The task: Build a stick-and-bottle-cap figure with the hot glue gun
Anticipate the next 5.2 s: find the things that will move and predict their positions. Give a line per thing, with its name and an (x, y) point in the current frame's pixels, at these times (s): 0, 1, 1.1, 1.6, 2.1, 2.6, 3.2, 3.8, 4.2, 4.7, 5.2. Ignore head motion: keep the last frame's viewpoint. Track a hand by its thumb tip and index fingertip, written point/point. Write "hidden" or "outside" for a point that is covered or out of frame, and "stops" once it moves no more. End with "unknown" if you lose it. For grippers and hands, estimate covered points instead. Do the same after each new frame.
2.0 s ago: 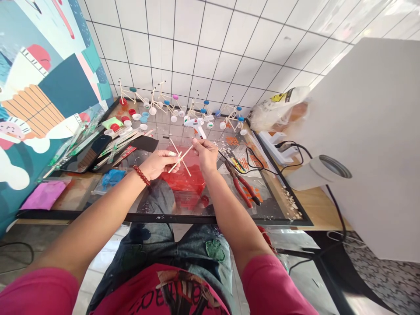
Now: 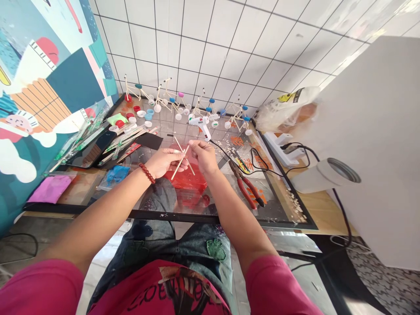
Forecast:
red-handled pliers: (248, 187) (248, 187) (248, 187) (248, 187) (248, 187) (248, 187) (248, 187) (248, 187) (248, 187) (244, 182) (256, 173)
wooden stick: (180, 163) (190, 146) (191, 144) (187, 142) (189, 142) (191, 145) (201, 154) (202, 159) (185, 139) (179, 134) (188, 142)
left hand: (188, 155)/(185, 159) (188, 159)/(186, 161) (188, 158)/(186, 161) (187, 155)/(186, 158) (187, 156)/(189, 158) (193, 160)/(190, 162) (200, 170)/(196, 174) (199, 170)/(197, 174) (190, 155)/(189, 156) (184, 149)/(185, 150) (189, 157)/(190, 156)
right hand: (190, 141)/(190, 146) (187, 142)/(189, 149) (182, 147)/(187, 154) (190, 139)/(191, 145) (229, 185)/(230, 184) (243, 190)/(243, 189) (193, 161)/(197, 168) (195, 162)/(197, 169) (185, 169)/(186, 160) (246, 192)/(251, 193) (261, 190)/(257, 200)

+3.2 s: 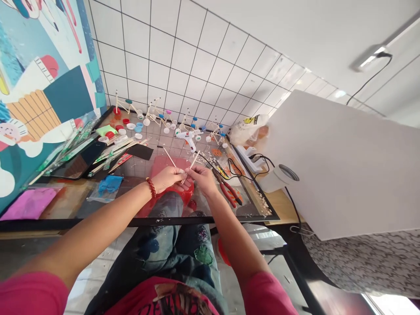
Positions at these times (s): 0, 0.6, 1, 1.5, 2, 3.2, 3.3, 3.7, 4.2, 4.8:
red-handled pliers: (227, 190) (227, 190) (227, 190) (227, 187) (237, 176) (199, 181) (198, 181) (196, 178) (192, 179) (188, 174)
wooden stick: (193, 163) (193, 167) (178, 150) (173, 146) (181, 153) (191, 163) stops
left hand: (193, 177)/(189, 180) (191, 177)/(189, 181) (183, 164)/(181, 165) (177, 159)/(178, 160) (182, 166)/(182, 165) (192, 178)/(186, 180) (192, 179)/(186, 181) (190, 178)/(185, 181) (184, 176)/(181, 181) (185, 175)/(182, 179)
right hand: (187, 169)/(189, 175) (188, 170)/(189, 176) (178, 177)/(178, 169) (229, 195)/(232, 195) (241, 189)/(239, 198) (203, 199)/(193, 187) (204, 199)/(194, 189) (203, 194)/(198, 183) (201, 192)/(197, 188) (188, 186)/(192, 186)

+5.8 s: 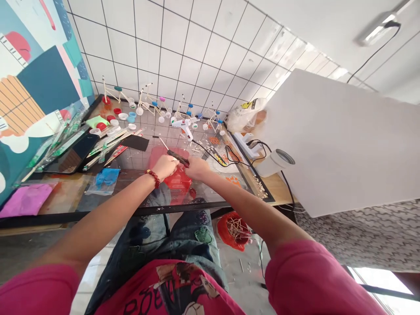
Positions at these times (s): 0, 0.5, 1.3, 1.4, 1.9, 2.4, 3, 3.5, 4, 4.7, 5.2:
red-handled pliers: (179, 159) (194, 166) hidden hidden hidden hidden (211, 177) stops
wooden stick: hidden hidden (173, 132) (173, 137) (178, 155) (182, 145) (171, 148) (179, 153) (183, 154) (185, 153) (192, 157)
short wooden stick piece: hidden (168, 149) (166, 146) (167, 146) (172, 146) (181, 149) stops
right hand: (181, 168)/(185, 166) (194, 173)/(204, 168) (173, 139)/(174, 138) (177, 143)/(177, 144) (175, 156)/(176, 159) (180, 155)/(181, 159) (175, 162)/(176, 158) (179, 156)/(178, 156) (179, 156)/(181, 158) (180, 170)/(178, 151) (185, 162)/(191, 165)

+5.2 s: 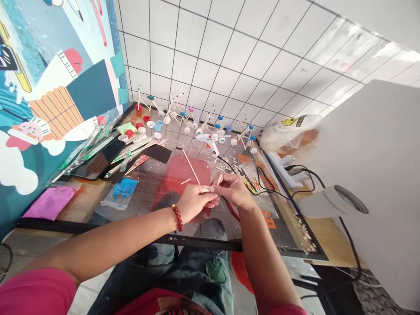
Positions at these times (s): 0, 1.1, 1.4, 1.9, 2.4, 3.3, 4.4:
red-handled pliers: (231, 208) (231, 208) (230, 201) (224, 197) (218, 192) (216, 191) (208, 184)
wooden stick: (219, 181) (195, 165) (200, 167) (201, 172) (201, 176) (201, 185) (201, 171)
left hand: (218, 194)/(220, 194) (202, 172)/(198, 172) (204, 176)/(201, 174) (210, 183)/(203, 181) (210, 187)/(204, 185) (210, 194)/(206, 194) (198, 169)/(196, 180)
right hand: (210, 188)/(216, 190) (218, 195)/(227, 193) (235, 214)/(236, 217) (223, 216)/(218, 202) (222, 212)/(218, 199) (221, 201)/(225, 201) (211, 197)/(210, 192)

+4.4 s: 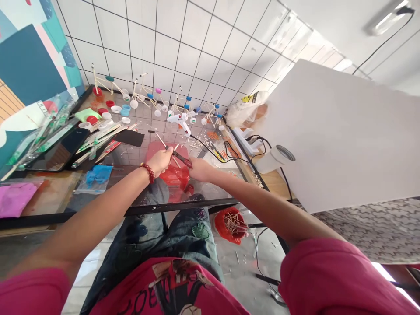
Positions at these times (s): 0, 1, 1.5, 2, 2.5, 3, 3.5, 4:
red-handled pliers: (182, 159) (179, 158) (193, 160) (211, 171) stops
short wooden stick piece: hidden hidden (164, 151) (166, 146) (166, 145) (166, 147) (169, 150) (173, 155)
left hand: (172, 148)/(172, 157) (173, 144)/(169, 155) (167, 147)/(169, 150) (171, 146)/(171, 149) (171, 146)/(172, 148) (169, 146)/(172, 145) (173, 148)/(174, 147) (182, 155)/(180, 156)
right hand: (187, 171)/(187, 167) (180, 167)/(184, 164) (188, 168)/(198, 162) (239, 171)/(237, 167) unknown

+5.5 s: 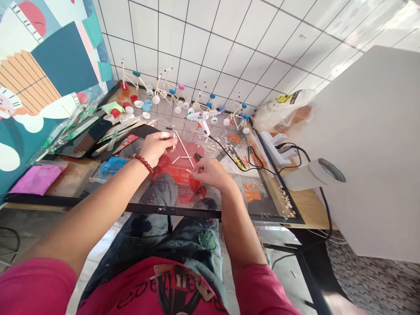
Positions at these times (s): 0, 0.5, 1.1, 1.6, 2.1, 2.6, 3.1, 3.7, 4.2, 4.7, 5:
short wooden stick piece: (173, 137) (188, 156) (187, 155) (168, 135) (165, 135) (180, 144) (183, 149) (183, 150) (180, 151) (184, 150) (185, 159)
left hand: (181, 140)/(176, 139) (194, 153)/(190, 154) (195, 155)/(190, 154) (173, 127)/(169, 132) (168, 128)/(166, 131) (187, 143)/(182, 143) (189, 146)/(184, 147) (193, 151)/(187, 152) (189, 149)/(183, 150) (194, 151)/(187, 153) (198, 162)/(190, 162)
right hand: (192, 170)/(194, 174) (189, 156)/(189, 160) (187, 162)/(185, 148) (182, 157)/(182, 157) (187, 158)/(184, 153) (188, 149)/(186, 147) (183, 157)/(183, 147) (182, 158)/(185, 145) (183, 160)/(186, 150) (184, 158)/(187, 144) (188, 151)/(186, 150)

